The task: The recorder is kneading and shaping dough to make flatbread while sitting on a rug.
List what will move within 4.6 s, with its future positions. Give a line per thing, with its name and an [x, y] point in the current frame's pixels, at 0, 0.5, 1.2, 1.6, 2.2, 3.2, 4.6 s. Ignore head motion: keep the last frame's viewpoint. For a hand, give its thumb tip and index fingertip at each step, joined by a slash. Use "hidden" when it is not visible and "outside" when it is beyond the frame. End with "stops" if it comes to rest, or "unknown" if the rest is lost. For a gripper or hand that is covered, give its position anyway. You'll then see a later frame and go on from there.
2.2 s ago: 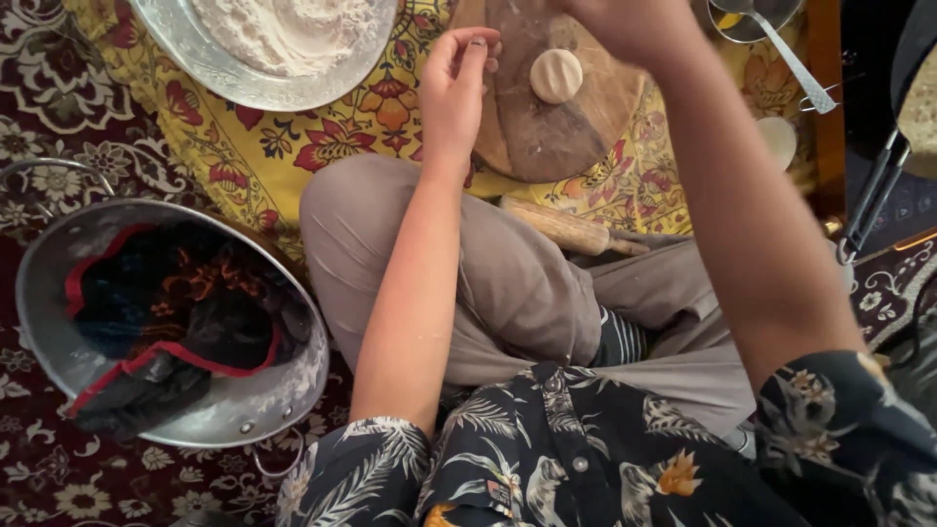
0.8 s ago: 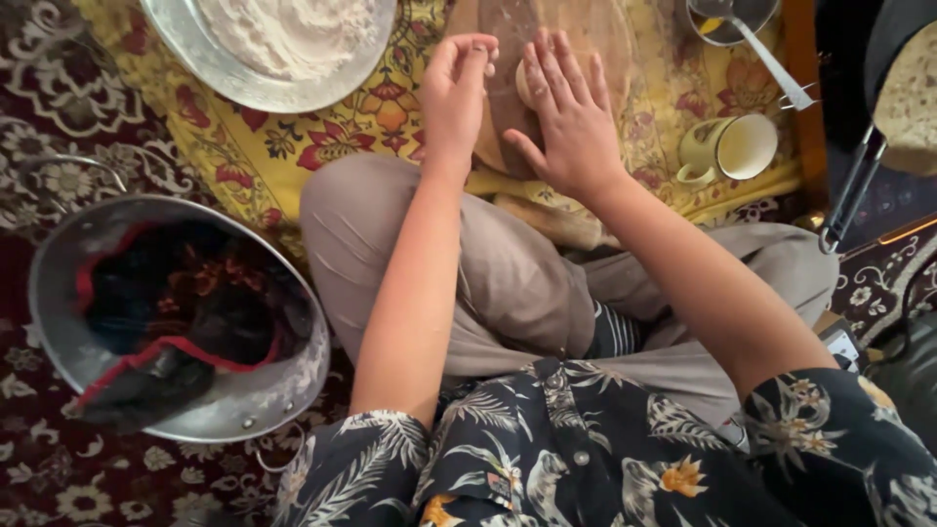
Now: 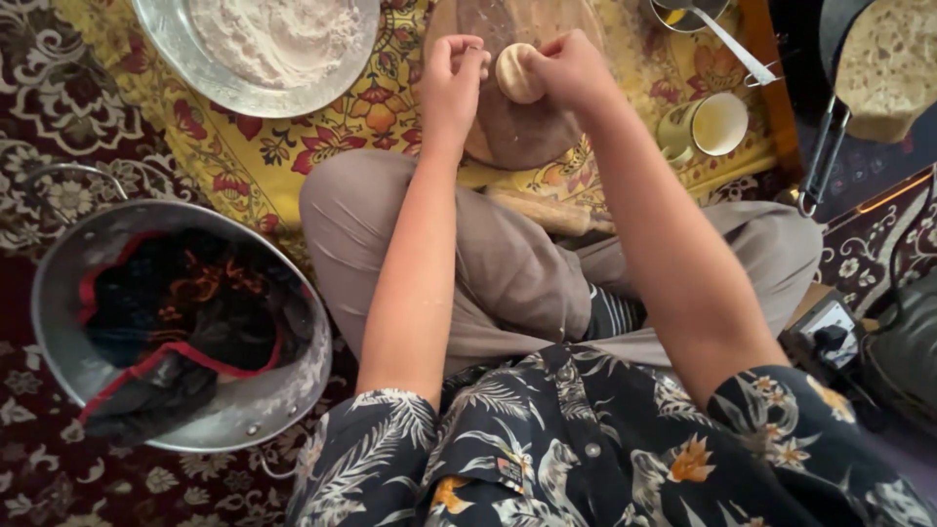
small round piece of dough: [520, 73] [518, 83] [544, 70] [542, 72] [517, 73] [543, 78] [543, 78]
left hand: [477, 46]/[477, 44] [473, 43]/[479, 44] [478, 40]/[487, 41] [473, 40]/[481, 40] [473, 41]/[481, 41] [486, 41]/[490, 38] [593, 64]/[591, 53]
right hand: [527, 52]/[545, 57] [522, 82]/[532, 59] [501, 121]/[540, 34] [553, 55]/[577, 21] [529, 72]/[551, 45] [604, 55]/[610, 29] [680, 133]/[701, 88]

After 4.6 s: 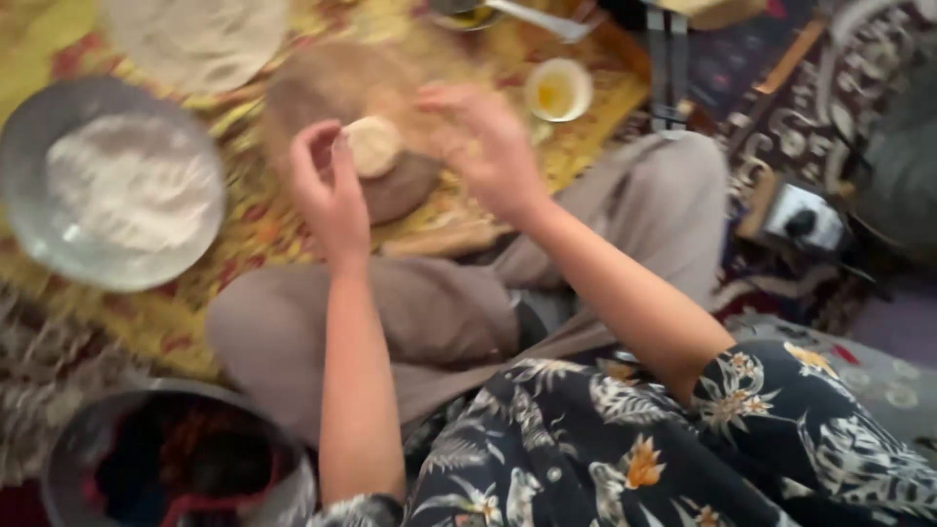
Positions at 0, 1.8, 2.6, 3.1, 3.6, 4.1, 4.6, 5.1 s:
small round piece of dough: [370, 146] [370, 146] [370, 146] [354, 151] [355, 143] [358, 138] [353, 151] [350, 150]
left hand: [342, 138]/[337, 128] [573, 91]/[574, 77] [452, 151]/[449, 137] [288, 190]/[284, 177] [352, 162]/[311, 148] [329, 143]/[307, 133] [317, 137]/[297, 131] [272, 138]/[266, 127]

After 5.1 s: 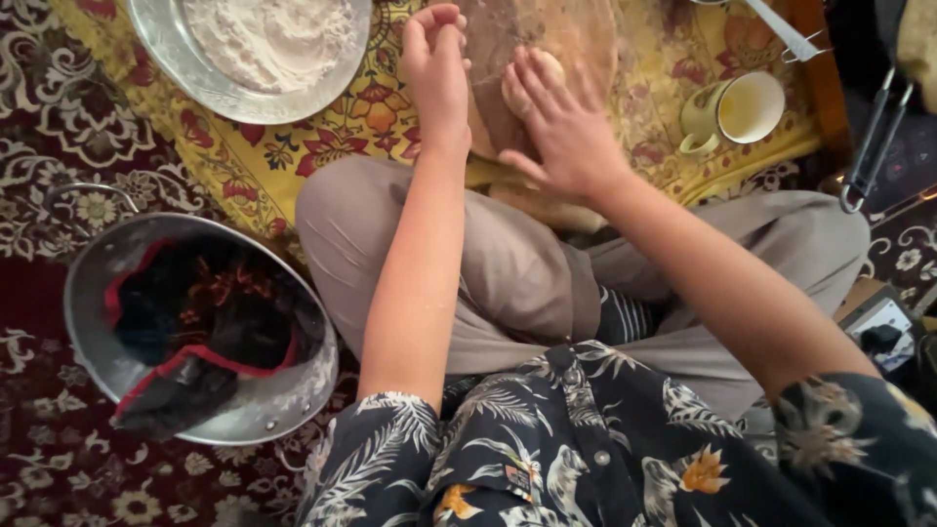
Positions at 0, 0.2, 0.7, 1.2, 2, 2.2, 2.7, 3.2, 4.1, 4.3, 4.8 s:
small round piece of dough: [533, 83] [533, 87] [529, 81] [535, 81] [521, 82] [518, 82] [515, 86] [526, 83] [493, 56] [504, 34] [499, 69]
left hand: [450, 31]/[450, 17] [460, 42]/[459, 31] [486, 80]/[485, 44] [396, 62]/[385, 47] [351, 60]/[332, 52] [388, 45]/[366, 35] [400, 51]/[384, 42] [404, 49]/[394, 41] [413, 47]/[409, 44] stops
right hand: [517, 147]/[523, 59] [516, 140]/[524, 82] [567, 114]/[581, 81] [454, 83]/[439, 62] [401, 17]/[403, 20] [501, 49]/[506, 45] [514, 149]/[497, 110] [524, 76]/[555, 54] [477, 101]/[487, 24] [472, 91]/[492, 10] [498, 78]/[514, 22]

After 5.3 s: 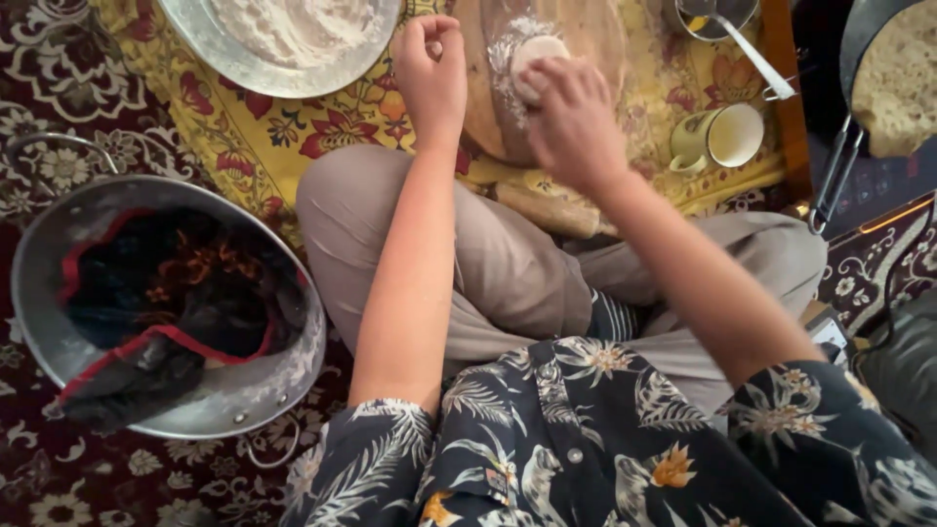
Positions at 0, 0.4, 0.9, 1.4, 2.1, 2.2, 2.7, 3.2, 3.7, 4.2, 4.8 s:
small round piece of dough: [540, 67] [536, 64] outside [318, 17] [313, 12] [316, 8] [309, 13] outside [538, 92] [546, 92] [546, 92]
wooden rolling pin: [548, 209] [548, 209] [548, 209] [548, 209] [548, 209] [548, 209] [548, 209] [548, 209] [548, 209] [545, 233] [583, 200]
left hand: [452, 30]/[450, 27] [453, 27]/[451, 27] outside [224, 43]/[210, 26] [239, 66]/[226, 48] [235, 67]/[223, 50] [241, 58]/[229, 42] [260, 27]/[259, 13] [445, 72]/[447, 70] [536, 229]/[539, 223] [606, 241]/[628, 199]
right hand: [536, 112]/[531, 74] [543, 76]/[554, 24] outside [300, 7]/outside [295, 61]/[287, 33] [295, 49]/[289, 22] outside outside [508, 106]/[526, 42] [624, 94]/[637, 80] [830, 148]/[835, 148]

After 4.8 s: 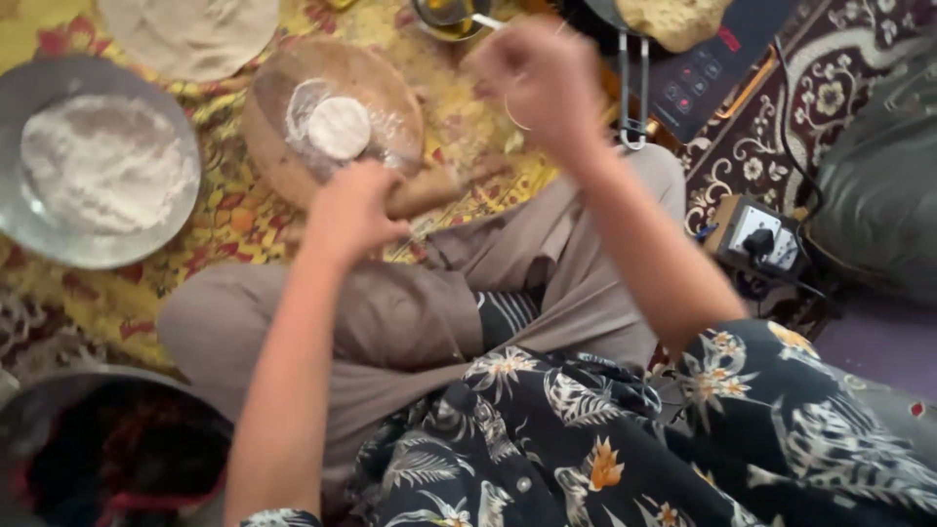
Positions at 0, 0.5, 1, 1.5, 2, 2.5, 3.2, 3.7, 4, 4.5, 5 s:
small round piece of dough: [338, 127] [338, 127] [338, 127] [338, 127] [338, 127] [338, 127] [338, 127] [338, 127] [338, 127] [338, 127] [315, 161]
wooden rolling pin: [403, 201] [434, 223] [423, 232] [423, 232] [423, 232] [423, 232] [423, 232] [423, 232] [423, 232] [359, 176] [316, 116]
browned flatbread: [674, 18] [654, 21] [634, 14] [610, 7] outside outside stops
left hand: [406, 230]/[401, 185] [455, 227]/[461, 184] [488, 205]/[480, 186] [491, 179]/[487, 163] [507, 166]/[505, 150] [502, 157]/[502, 140] [396, 175]/[395, 155] [302, 188]/[292, 170] [283, 201]/[268, 188] [47, 236]/[6, 217] [124, 186]/[75, 165]
right hand: [485, 58]/[494, 54] [700, 40]/[693, 52] outside outside unknown

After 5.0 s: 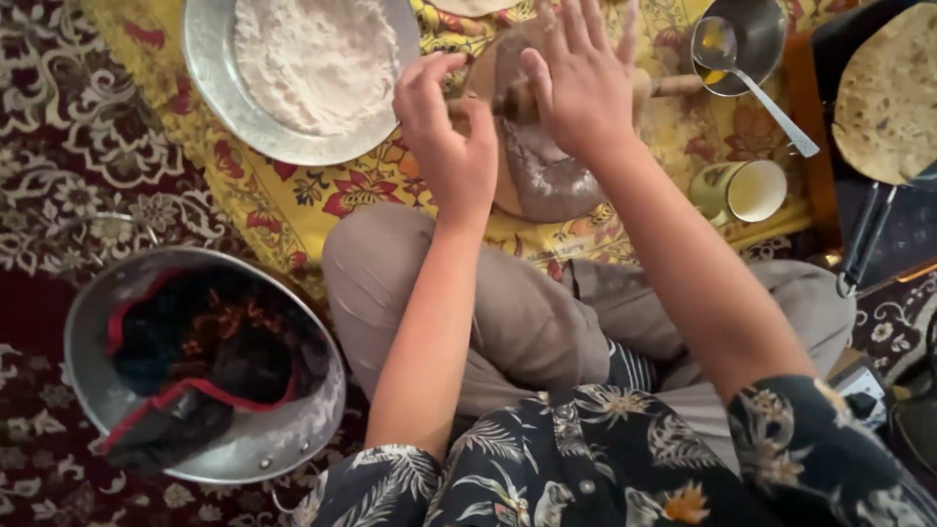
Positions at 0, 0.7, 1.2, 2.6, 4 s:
small round piece of dough: [545, 135] [543, 100] hidden [545, 104] [545, 104]
wooden rolling pin: [577, 97] [576, 137] [566, 112] [571, 162] [640, 134]
left hand: [467, 98]/[454, 62] [447, 78]/[421, 46] [447, 76]/[422, 47] [454, 77]/[437, 45] [513, 78]/[499, 30]
right hand: [532, 65]/[549, 1] [537, 145]/[546, 75] [510, 98]/[512, 29] [526, 198]/[541, 127] [657, 137]/[668, 93]

